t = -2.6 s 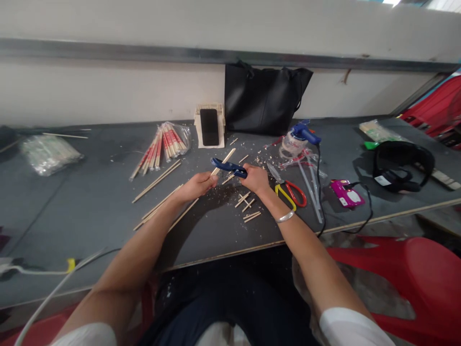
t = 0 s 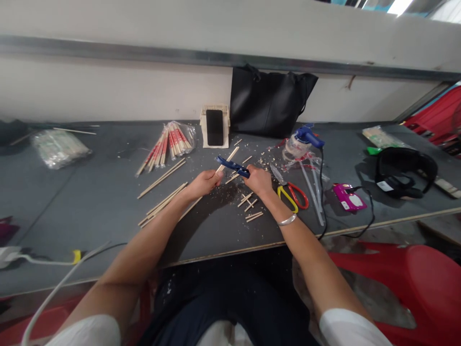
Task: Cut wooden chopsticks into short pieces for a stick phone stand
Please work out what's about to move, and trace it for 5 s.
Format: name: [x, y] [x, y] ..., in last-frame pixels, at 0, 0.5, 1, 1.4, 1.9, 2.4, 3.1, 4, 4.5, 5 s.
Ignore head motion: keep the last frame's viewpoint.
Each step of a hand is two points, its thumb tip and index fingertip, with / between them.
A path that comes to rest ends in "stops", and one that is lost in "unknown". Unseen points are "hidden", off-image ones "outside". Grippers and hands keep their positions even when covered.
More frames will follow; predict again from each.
blue cutting pliers: [235, 167] [235, 167] [236, 167] [249, 165] [263, 154] [261, 154] stops
bunch of bare wooden chopsticks: [217, 172] [217, 171] [217, 172] [210, 175] [212, 170] [207, 169] [189, 192] [171, 207] stops
small bunch of bare wooden chopsticks: [162, 178] [162, 178] [162, 178] [162, 178] [162, 178] [162, 178] [162, 178] [164, 179] [165, 167] [195, 150]
left hand: [226, 171]/[216, 183] [226, 172]/[216, 184] [225, 172]/[215, 184] [223, 169]/[214, 182] [223, 168]/[218, 177] [215, 165]/[214, 173] [192, 192]/[193, 193] [163, 187]/[161, 184] [164, 172]/[168, 166] [206, 155]/[204, 155]
right hand: [244, 175]/[245, 172] [243, 176]/[246, 173] [243, 175]/[246, 174] [249, 168]/[253, 171] [252, 159]/[256, 166] [250, 160]/[255, 166] stops

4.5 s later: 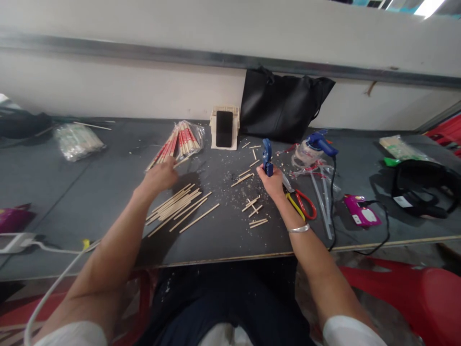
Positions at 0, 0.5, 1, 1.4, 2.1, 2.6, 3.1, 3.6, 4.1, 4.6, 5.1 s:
blue cutting pliers: [267, 158] [266, 159] [267, 160] [266, 160] [266, 159] [261, 163] [248, 171] [244, 181] [242, 184] [243, 180] [243, 176]
small bunch of bare wooden chopsticks: [173, 166] [204, 152] [205, 164] [205, 161] [206, 162] [212, 163] [222, 173] [223, 185] [224, 189] [225, 185] [223, 178]
left hand: [172, 170]/[176, 164] [214, 157]/[212, 157] [217, 162]/[213, 161] [216, 158]/[215, 162] [214, 157]/[209, 169] [220, 163]/[216, 174] [235, 176]/[223, 183] [233, 190]/[216, 200] [231, 196]/[214, 203] [234, 189]/[216, 199] [235, 181]/[222, 190]
right hand: [256, 166]/[259, 170] [256, 167]/[258, 171] [256, 168]/[258, 172] [256, 168]/[258, 171] [257, 168]/[259, 171] [255, 169]/[259, 171] [249, 177]/[249, 171] [246, 185]/[242, 175] [246, 189]/[240, 177] [250, 185]/[243, 180] [248, 183]/[248, 182]

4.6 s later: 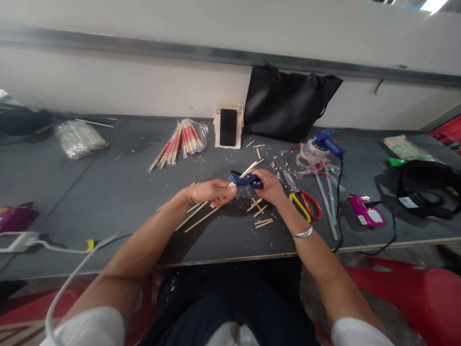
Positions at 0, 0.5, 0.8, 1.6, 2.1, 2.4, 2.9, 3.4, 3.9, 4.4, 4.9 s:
blue cutting pliers: [247, 180] [247, 175] [249, 173] [249, 170] [251, 171] [249, 168] [249, 169] [253, 174] [263, 191] stops
small bunch of bare wooden chopsticks: [232, 185] [230, 177] [232, 175] [231, 171] [233, 172] [230, 170] [230, 170] [226, 181] [237, 197] stops
left hand: [241, 189]/[222, 199] [241, 180]/[228, 190] [241, 175]/[235, 187] [238, 169]/[230, 175] [243, 172]/[230, 177] [237, 170]/[229, 174] [238, 169]/[228, 174] [244, 174]/[230, 177] [249, 192]/[241, 190] [246, 191]/[242, 189] [247, 188]/[244, 188]
right hand: [254, 184]/[247, 179] [252, 183]/[252, 182] [253, 180]/[254, 180] [252, 178]/[256, 177] [252, 179]/[256, 179] [252, 176]/[256, 177] [251, 176]/[256, 179] [252, 182]/[258, 185] [262, 206]/[278, 211] [259, 207]/[275, 208] [259, 207]/[275, 208]

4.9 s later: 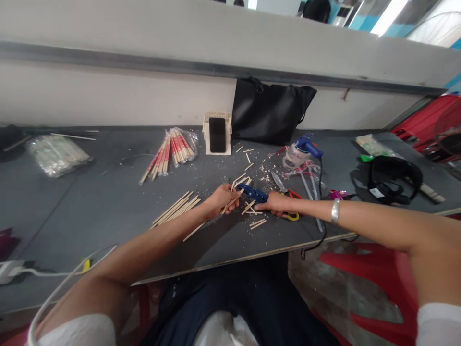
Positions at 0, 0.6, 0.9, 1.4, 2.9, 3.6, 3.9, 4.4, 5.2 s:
blue cutting pliers: [254, 194] [261, 176] [266, 156] [261, 149] [263, 153] stops
small bunch of bare wooden chopsticks: [229, 201] [202, 195] [192, 191] [189, 189] [188, 190] [191, 192] stops
blue hot glue gun: [308, 146] [308, 146] [308, 146] [308, 146] [329, 160] [349, 153] [362, 148] [361, 153] [306, 139]
clear and red plastic chopstick wrapper: hidden hidden hidden hidden [302, 170] [302, 170] [302, 170] [320, 160] [304, 182]
left hand: [240, 193]/[237, 193] [218, 186]/[214, 192] [201, 183]/[199, 187] [197, 184]/[197, 186] [197, 181]/[195, 181] [201, 184]/[197, 183] [227, 177]/[222, 169] [299, 164]/[298, 163] [286, 187]/[285, 189]
right hand: [252, 209]/[267, 209] [263, 185]/[270, 182] [265, 163]/[277, 159] [258, 155]/[272, 144] [323, 169]/[323, 168] unknown

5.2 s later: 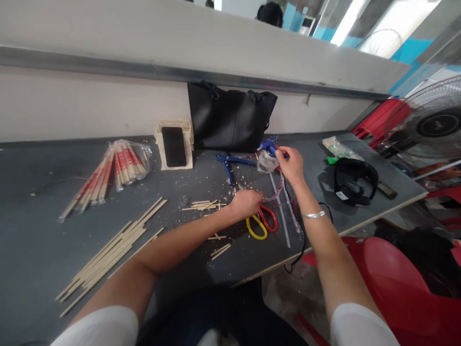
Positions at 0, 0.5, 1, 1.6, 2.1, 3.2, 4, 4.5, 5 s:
clear and red plastic chopstick wrapper: [271, 197] hidden hidden [273, 247] [278, 330] hidden hidden hidden hidden
clear and red plastic chopstick wrapper: [290, 200] [290, 200] [294, 196] [266, 286] outside hidden hidden hidden hidden
clear and red plastic chopstick wrapper: hidden hidden hidden hidden hidden hidden [222, 198] [260, 198] [311, 224]
short cut chopstick pieces: [210, 211] [210, 211] [210, 211] [210, 211] [210, 211] [210, 211] [210, 211] [209, 221] [211, 204]
left hand: [256, 200]/[256, 201] [257, 203]/[260, 202] [263, 208]/[262, 209] [270, 238]/[273, 239] [276, 317]/[274, 301] [266, 303]/[267, 307] [229, 261]/[231, 258] [231, 222]/[233, 202] [223, 192]/[229, 190]
right hand: [280, 152]/[278, 148] [287, 169]/[283, 169] [291, 199]/[290, 196] [277, 258]/[271, 244] [274, 234]/[264, 223] unknown

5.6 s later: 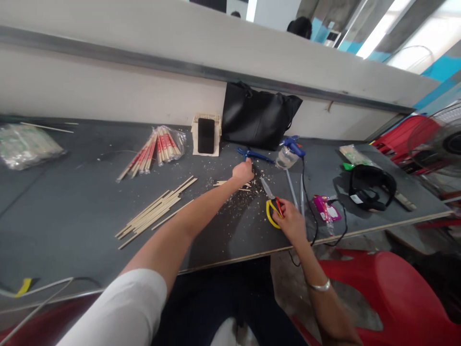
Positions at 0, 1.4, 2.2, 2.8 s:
red and yellow scissors: [273, 205] [286, 210] stops
left hand: [251, 174]/[248, 164] [235, 168]/[239, 167] [247, 185]/[254, 188] [242, 186]/[246, 181]
right hand: [276, 211]/[277, 201] [268, 155]/[265, 151] [262, 180]/[259, 176] [247, 181]/[246, 175]

